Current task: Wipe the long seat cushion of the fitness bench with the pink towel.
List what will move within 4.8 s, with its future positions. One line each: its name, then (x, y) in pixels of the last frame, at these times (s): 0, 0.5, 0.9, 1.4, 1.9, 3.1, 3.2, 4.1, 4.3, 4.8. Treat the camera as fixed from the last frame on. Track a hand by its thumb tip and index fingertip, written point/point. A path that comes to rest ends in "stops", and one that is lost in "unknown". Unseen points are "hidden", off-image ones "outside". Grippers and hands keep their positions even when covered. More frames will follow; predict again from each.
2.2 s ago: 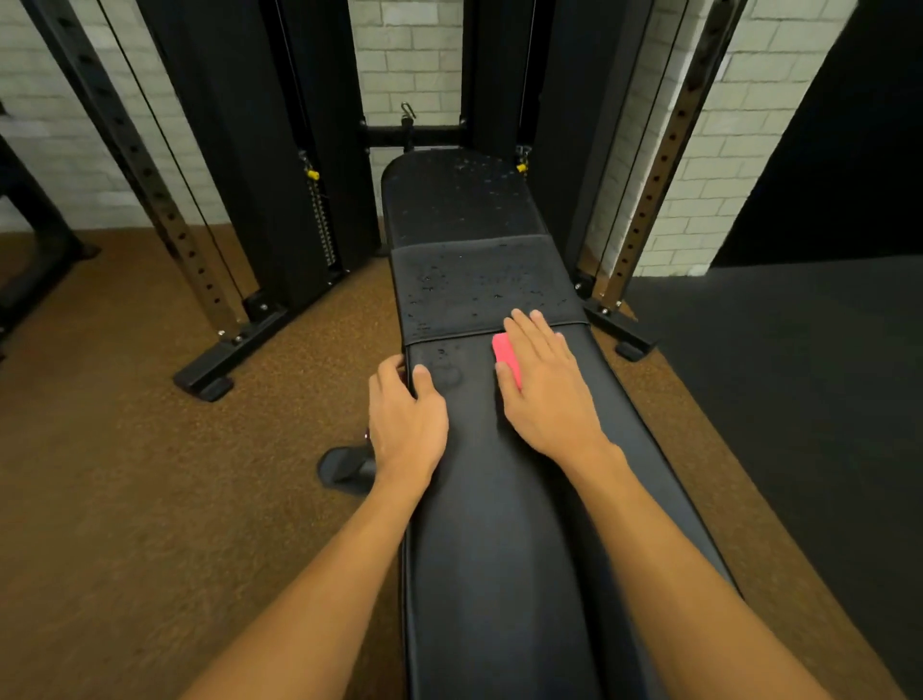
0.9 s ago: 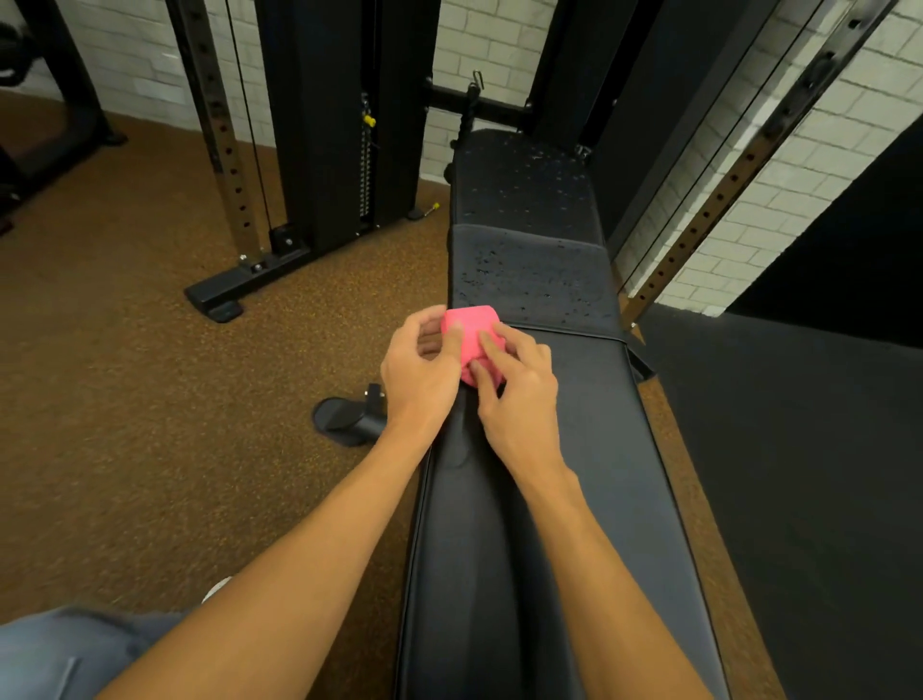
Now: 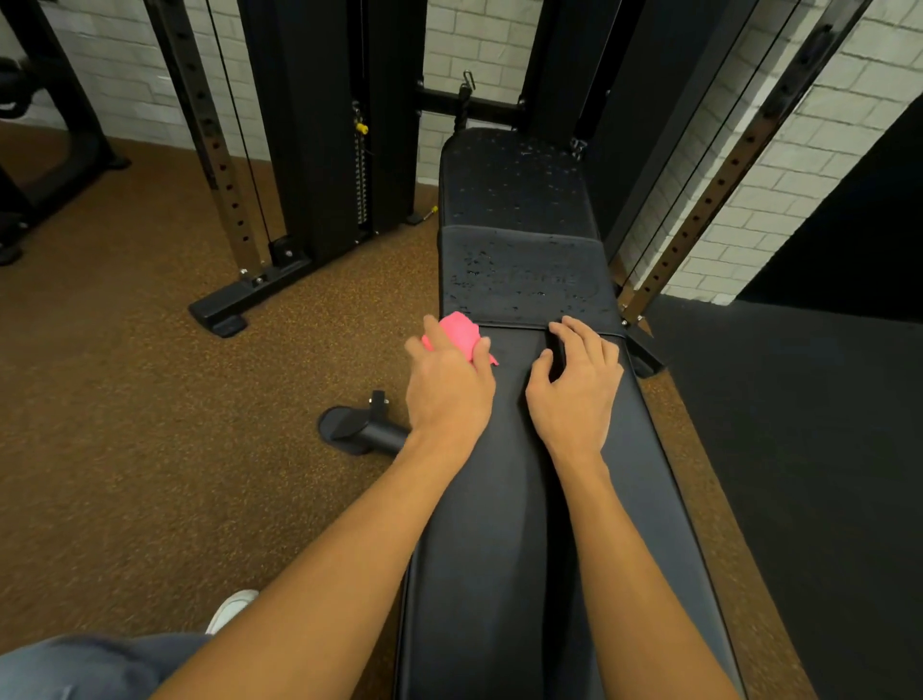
pink towel: (460, 335) (465, 315) (446, 321) (444, 343) (443, 342) (442, 295) (441, 286) (445, 302) (448, 266) (472, 274)
left hand: (479, 337)/(421, 315) (485, 322)/(424, 310) (445, 308)/(442, 336) (440, 328)/(435, 348) (442, 326)/(432, 348) (435, 285)/(439, 295) (434, 273)/(438, 287) (443, 295)/(431, 292) (449, 265)/(430, 259) (482, 288)/(466, 251)
right hand: (548, 353)/(555, 327) (549, 354)/(555, 329) (553, 357)/(552, 333) (554, 356)/(552, 333) (555, 356)/(553, 333) (525, 315)/(529, 295) (525, 314)/(529, 294) (531, 314)/(529, 295) (531, 314)/(529, 296) (548, 317)/(543, 300)

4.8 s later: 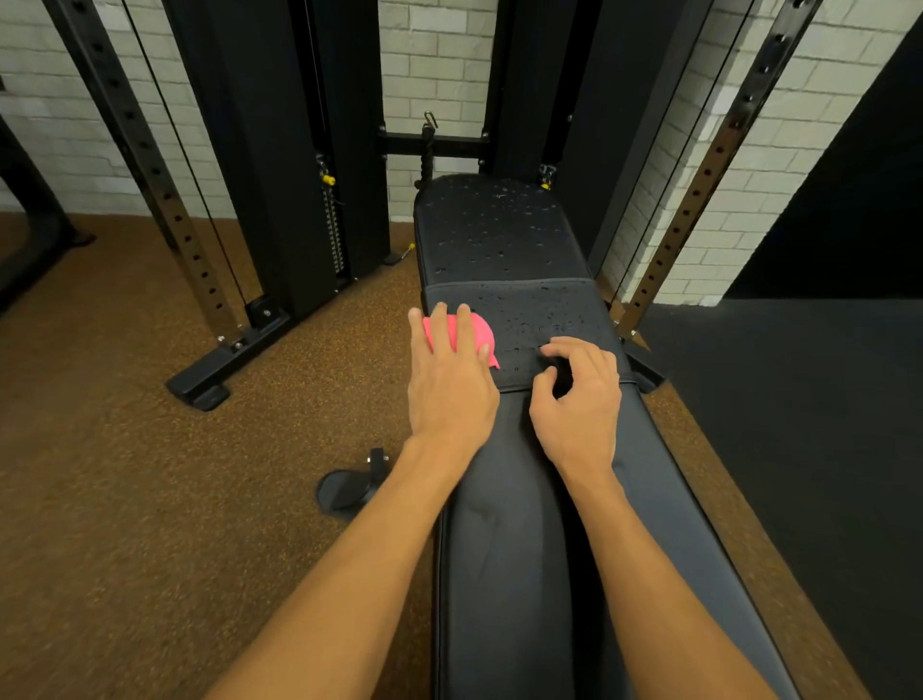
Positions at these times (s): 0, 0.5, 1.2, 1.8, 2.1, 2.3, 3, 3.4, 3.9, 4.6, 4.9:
pink towel: (463, 336) (474, 341) (455, 359) (484, 359) (509, 344) (510, 363) (488, 336) (501, 330) (502, 337) (569, 347) (558, 334)
left hand: (476, 351)/(454, 311) (492, 361)/(467, 315) (383, 350)/(401, 338) (432, 318)/(420, 308) (429, 328)/(416, 305) (425, 320)/(414, 307) (430, 312)/(423, 311) (429, 314)/(419, 312) (433, 309)/(417, 316) (456, 305)/(418, 316) (457, 301)/(422, 315)
right hand: (552, 373)/(544, 355) (556, 374)/(545, 357) (436, 357)/(476, 322) (475, 358)/(489, 327) (503, 339)/(521, 312) (504, 359)/(516, 326) (487, 340)/(496, 306) (499, 328)/(511, 297) (500, 339)/(506, 304) (564, 350)/(575, 315) (555, 336)/(566, 304)

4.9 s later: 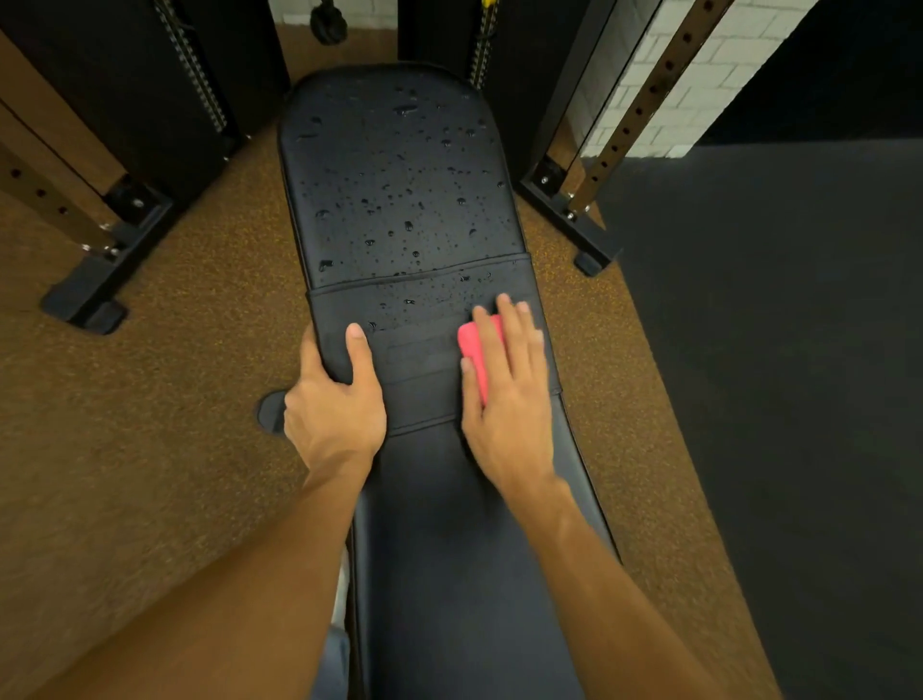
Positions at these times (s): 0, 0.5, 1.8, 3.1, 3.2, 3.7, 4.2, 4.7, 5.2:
pink towel: (479, 351) (452, 358) (552, 333) (526, 285) (510, 278) (496, 290) (453, 319) (424, 328) (442, 317)
left hand: (351, 324)/(315, 319) (349, 325)/(318, 318) (349, 325)/(321, 320) (349, 324)/(320, 315) (349, 324)/(319, 316) (347, 325)/(318, 317) (344, 327)/(320, 315) (327, 332)/(314, 313) (323, 331)/(313, 314)
right hand: (475, 355)/(490, 308) (451, 364)/(464, 314) (545, 292)/(535, 291) (517, 279)/(539, 245) (499, 275)/(516, 235) (491, 294)/(502, 251) (454, 322)/(458, 275) (430, 331)/(430, 280) (441, 321)/(452, 270)

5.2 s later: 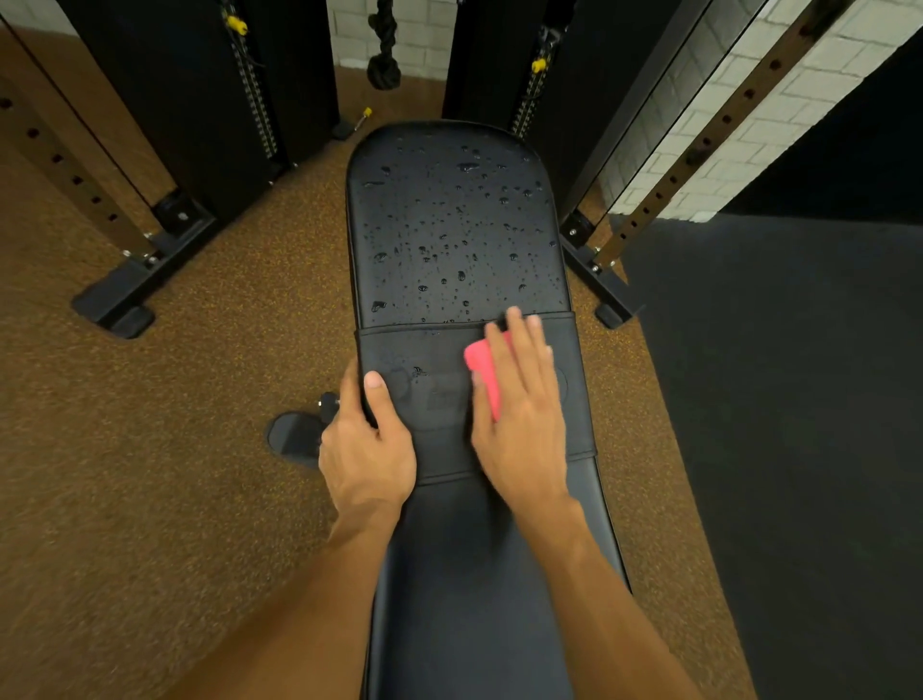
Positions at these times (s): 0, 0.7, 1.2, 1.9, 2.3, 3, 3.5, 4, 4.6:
pink towel: (486, 368) (424, 340) (422, 365) (384, 376) (374, 356) (349, 350) (349, 335) (347, 280) (352, 285)
left hand: (370, 373)/(358, 351) (364, 376)/(357, 352) (338, 375)/(341, 351) (402, 367)/(330, 330) (399, 351)/(341, 328) (333, 330)/(359, 353) (331, 315)/(352, 332) (336, 259)/(357, 289) (345, 265)/(351, 271)
right hand: (485, 372)/(500, 323) (419, 351)/(435, 292) (433, 398)/(435, 355) (527, 375)/(542, 332) (528, 363)/(547, 319) (531, 368)/(546, 322) (524, 367)/(545, 322) (502, 309)/(512, 264) (505, 310)/(511, 266)

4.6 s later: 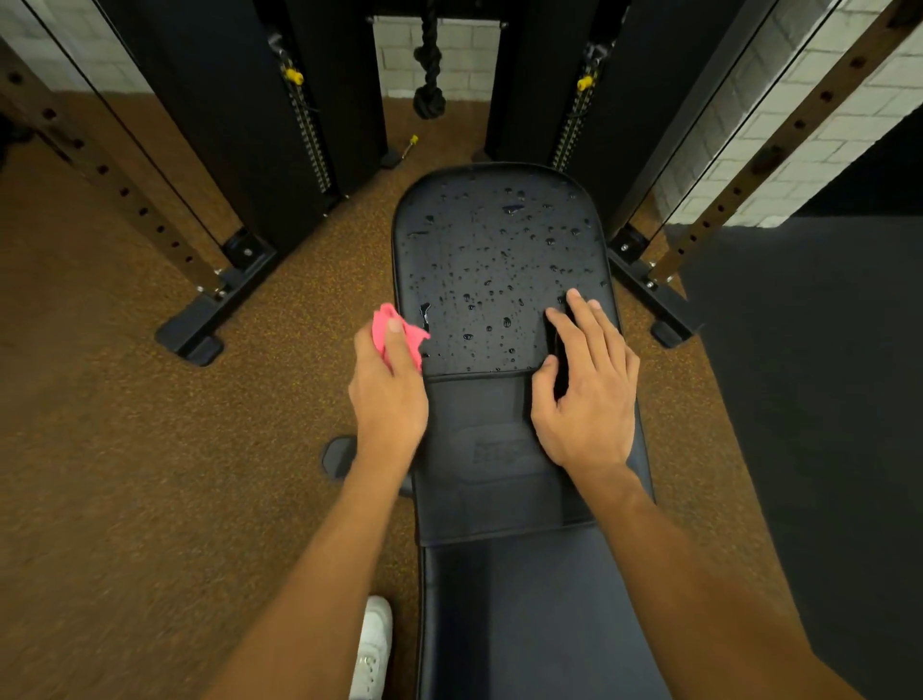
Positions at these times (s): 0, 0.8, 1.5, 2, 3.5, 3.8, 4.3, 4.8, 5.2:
pink towel: (397, 335) (441, 306) (435, 317) (480, 340) (560, 316) (508, 313) (555, 311) (565, 282) (619, 315)
left hand: (390, 317)/(396, 319) (459, 331)/(447, 277) (445, 339)/(435, 284) (421, 335)/(415, 287) (393, 293)/(384, 275) (403, 278)/(394, 278) (404, 277)/(406, 291) (404, 280)/(393, 283) (406, 253)/(377, 263)
right hand: (552, 356)/(557, 309) (557, 358)/(558, 310) (557, 359)/(562, 315) (550, 348)/(560, 309) (561, 321)/(590, 278) (511, 321)/(523, 270) (557, 316)/(584, 271) (566, 287)/(597, 243) (620, 295)/(610, 304)

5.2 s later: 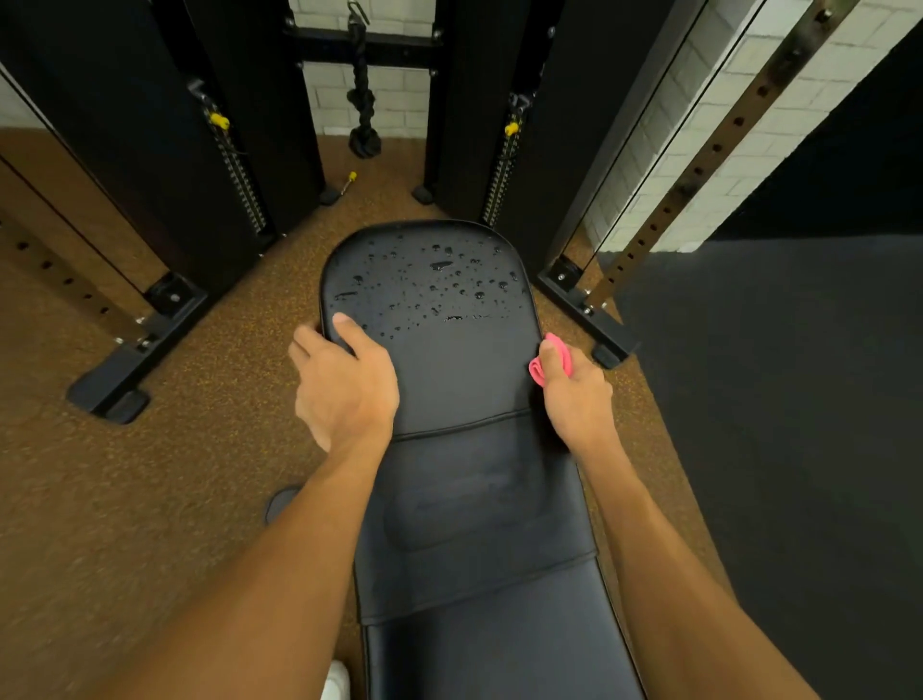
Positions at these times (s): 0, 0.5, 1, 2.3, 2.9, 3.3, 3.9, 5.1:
pink towel: (551, 361) (546, 363) (541, 335) (450, 286) (449, 301) (425, 262) (449, 286) (476, 250)
right hand: (549, 343)/(543, 349) (552, 325)/(534, 350) (545, 298)/(537, 304) (456, 289)/(458, 248) (455, 306)/(452, 261) (432, 261)/(427, 223) (453, 283)/(451, 244) (476, 254)/(494, 218)

